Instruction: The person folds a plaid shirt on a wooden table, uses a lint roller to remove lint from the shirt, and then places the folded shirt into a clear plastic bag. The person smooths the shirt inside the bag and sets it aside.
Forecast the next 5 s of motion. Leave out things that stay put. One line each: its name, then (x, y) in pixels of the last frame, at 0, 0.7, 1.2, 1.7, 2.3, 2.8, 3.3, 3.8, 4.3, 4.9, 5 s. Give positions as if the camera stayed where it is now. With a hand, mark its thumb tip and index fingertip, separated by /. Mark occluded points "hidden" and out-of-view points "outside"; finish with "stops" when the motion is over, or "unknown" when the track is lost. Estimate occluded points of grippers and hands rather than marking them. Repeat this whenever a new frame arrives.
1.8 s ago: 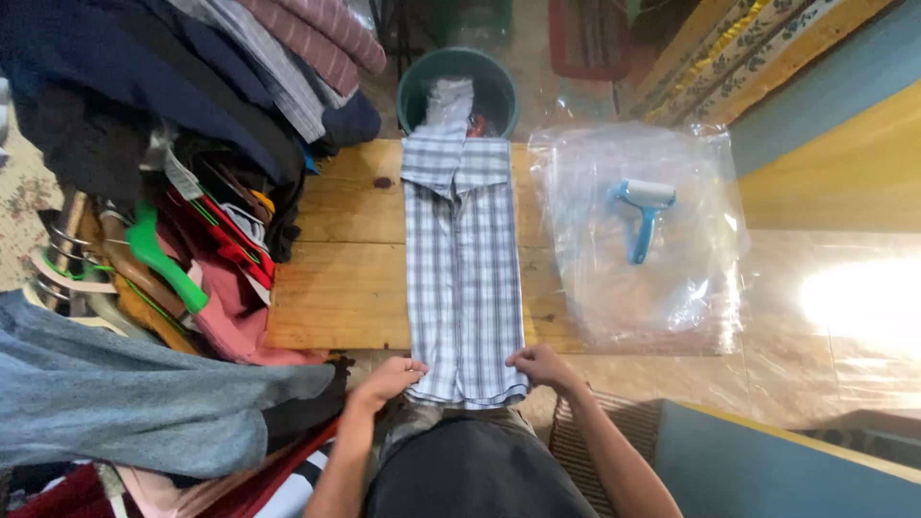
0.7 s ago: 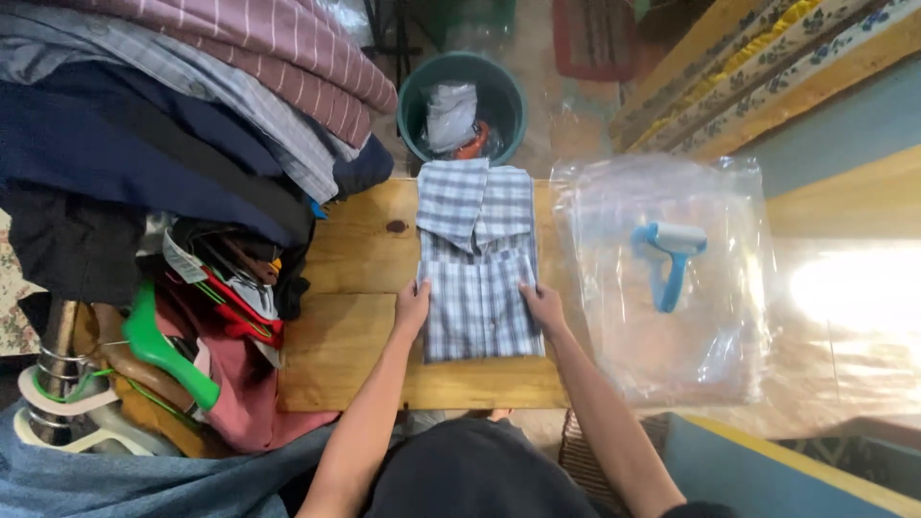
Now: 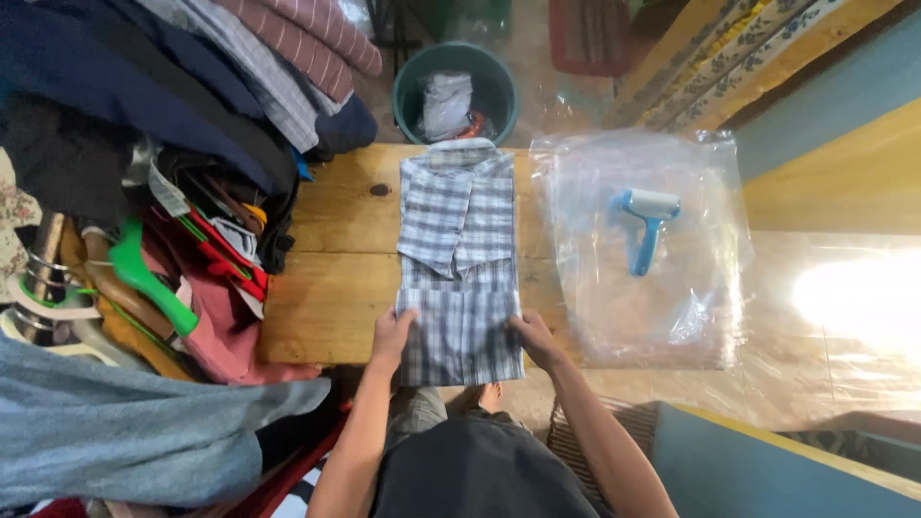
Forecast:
blue and white plaid shirt: (459, 266) (462, 252) (462, 223) (457, 221) (455, 213) (459, 225) (453, 202) stops
left hand: (419, 311)/(411, 304) (419, 228)/(412, 232) (414, 163)/(402, 171) (407, 158)/(392, 172) (409, 170)/(399, 167) (418, 281)/(403, 282) (406, 262)/(398, 264) (399, 291)/(397, 284) (446, 257)/(442, 234) (447, 271)/(440, 238) (444, 272)/(438, 237)
right hand: (506, 323)/(507, 329) (504, 245)/(508, 249) (509, 172)/(509, 178) (505, 171)/(505, 181) (502, 167)/(504, 171) (514, 279)/(516, 277) (495, 265)/(507, 269) (504, 290)/(511, 276) (456, 270)/(465, 240) (489, 273)/(489, 241) (557, 258)/(557, 241)

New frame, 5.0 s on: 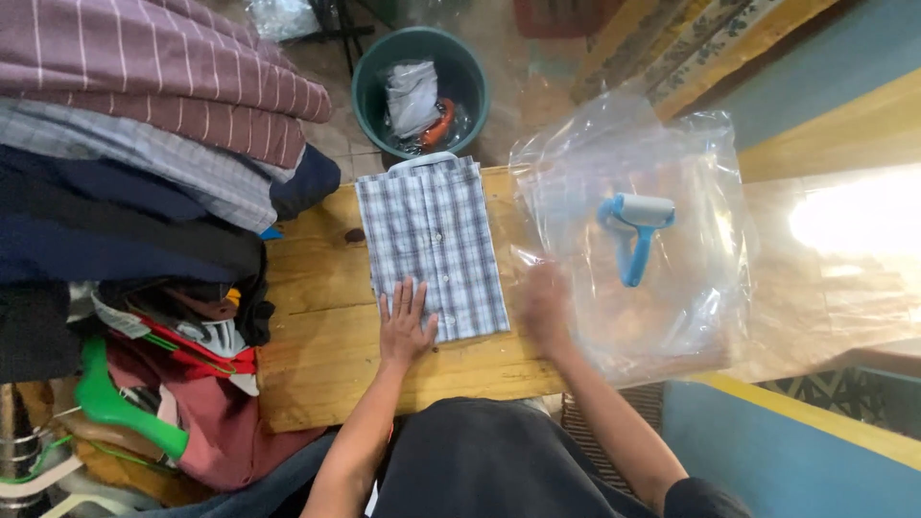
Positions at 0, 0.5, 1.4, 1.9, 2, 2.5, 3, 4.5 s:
blue lint roller: (642, 227) (643, 221) (474, 271) (465, 200) (460, 193) (414, 244) (412, 243) (413, 252)
left hand: (437, 316)/(424, 281) (435, 316)/(422, 283) (476, 279)/(486, 294) (475, 205)/(481, 220) (469, 201)/(477, 215) (434, 262)/(431, 276) (431, 265)/(425, 277) (558, 286)/(518, 272)
right hand: (552, 279)/(550, 263) (630, 253)/(645, 252) (486, 349)/(481, 317) (480, 355)/(480, 318) (493, 326)/(488, 303) (533, 269)/(549, 231) (572, 256)/(579, 235) (638, 277)/(671, 249)

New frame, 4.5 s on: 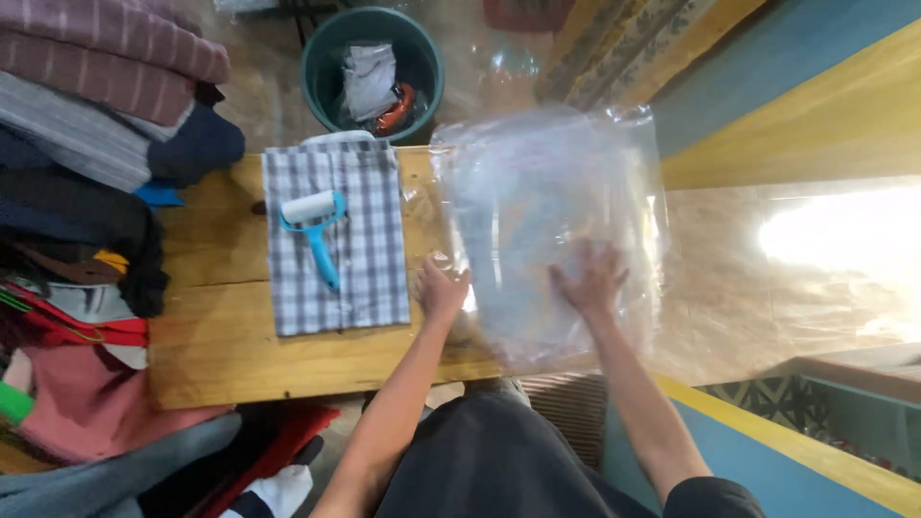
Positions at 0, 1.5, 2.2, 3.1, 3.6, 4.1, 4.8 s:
blue lint roller: (314, 224) (314, 224) (314, 224) (314, 224) (314, 224) (314, 224) (272, 329)
left hand: (468, 272)/(432, 255) (555, 286)/(556, 257) (498, 233)/(492, 223) (504, 243)/(498, 241) (498, 249)/(476, 257) (335, 262)/(301, 262) (262, 371)/(250, 374)
right hand: (550, 267)/(587, 240) (612, 224)/(631, 202) (598, 251)/(593, 256) (642, 250)/(646, 253) (608, 250)/(631, 226) (464, 264)/(481, 234) (360, 304)/(365, 265)

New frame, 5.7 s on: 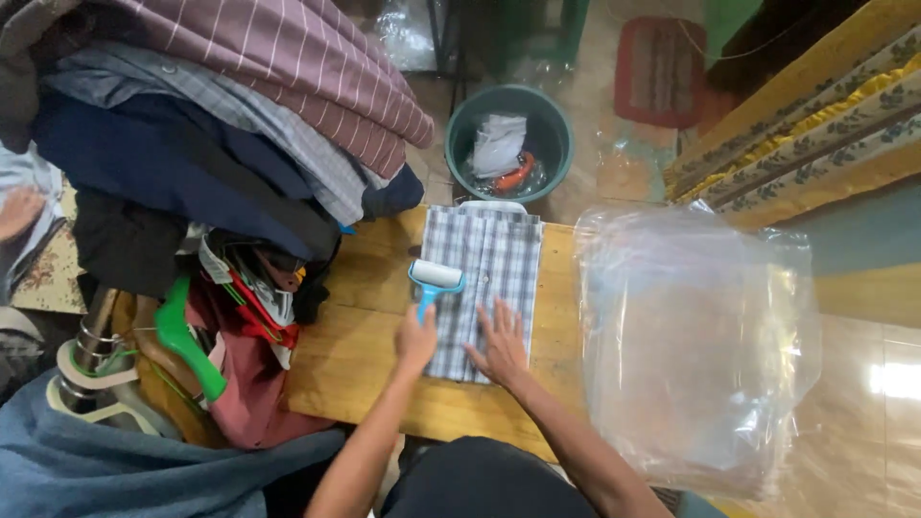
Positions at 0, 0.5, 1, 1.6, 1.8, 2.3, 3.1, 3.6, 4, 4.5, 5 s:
blue lint roller: (433, 286) (444, 219) (534, 235) (427, 319) (432, 297) (440, 289) (411, 356) (498, 354) (479, 321) (503, 284) (510, 212)
left hand: (431, 307)/(424, 309) (442, 236)/(436, 233) (540, 256)/(524, 255) (422, 345)/(418, 348) (425, 321)/(423, 324) (430, 310)/(428, 316) (395, 371)/(376, 386) (486, 356)/(462, 366) (484, 345)/(470, 338) (508, 303)/(498, 301) (511, 222)/(511, 233)
right hand: (460, 343)/(478, 303) (459, 359)/(470, 320) (466, 370)/(469, 331) (466, 366)/(472, 332) (465, 354)/(471, 323) (480, 335)/(495, 306) (511, 380)/(512, 342) (525, 402)/(522, 363) (508, 378)/(518, 360) (515, 371)/(511, 363) (511, 373)/(510, 376)

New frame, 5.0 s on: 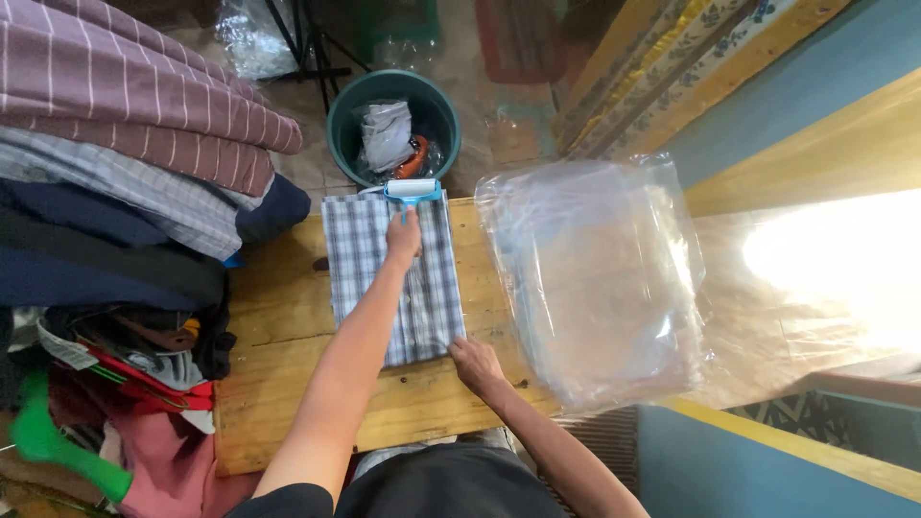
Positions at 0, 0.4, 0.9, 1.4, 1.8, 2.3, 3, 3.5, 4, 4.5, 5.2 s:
blue and white plaid shirt: (394, 276) (394, 276) (394, 276) (394, 276) (386, 282) (338, 244) (354, 98) (396, 257) (404, 282) (404, 297) (404, 297)
blue lint roller: (410, 197) (300, 287) (264, 361) (264, 358) (264, 358) (264, 358) (264, 358) (264, 358) (264, 358) (264, 358) (444, 296)
left hand: (412, 206)/(416, 217) (317, 310)/(310, 325) (279, 382)/(277, 401) (280, 404)/(240, 399) (342, 418)/(335, 413) (317, 301)/(301, 293) (247, 81)/(257, 58) (352, 309)/(360, 294) (358, 375)/(369, 362) (307, 384)/(250, 377) (447, 329)/(432, 316)
right hand: (456, 354)/(456, 357) (442, 368)/(439, 348) (364, 340)/(364, 297) (342, 387)/(334, 376) (366, 365)/(367, 378) (358, 209)/(346, 185) (448, 66)/(438, 45) (463, 296)/(457, 292) (473, 358)/(470, 354) (443, 347)/(446, 320) (447, 365)/(456, 331)

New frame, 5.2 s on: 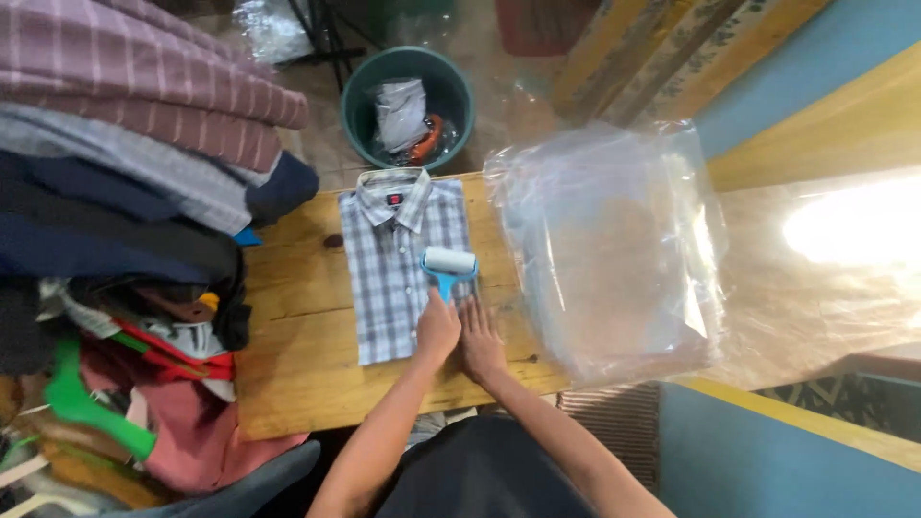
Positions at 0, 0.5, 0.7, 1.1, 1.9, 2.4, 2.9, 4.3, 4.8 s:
blue lint roller: (448, 270) (463, 200) (403, 211) (361, 247) (343, 171) (353, 287) (320, 237) (356, 309) (453, 238)
left hand: (451, 303)/(437, 291) (464, 225)/(446, 210) (406, 246)/(389, 233) (363, 277)/(354, 268) (354, 195)/(336, 192) (363, 312)/(353, 308) (335, 257)/(317, 256) (364, 336)/(353, 329) (466, 262)/(442, 251)
right hand: (454, 339)/(462, 306) (448, 345)/(461, 304) (436, 300)/(440, 270) (416, 256)/(420, 225) (377, 253)/(377, 226) (387, 279)/(381, 249) (395, 285)/(386, 254) (460, 362)/(469, 329) (468, 376)/(472, 339)

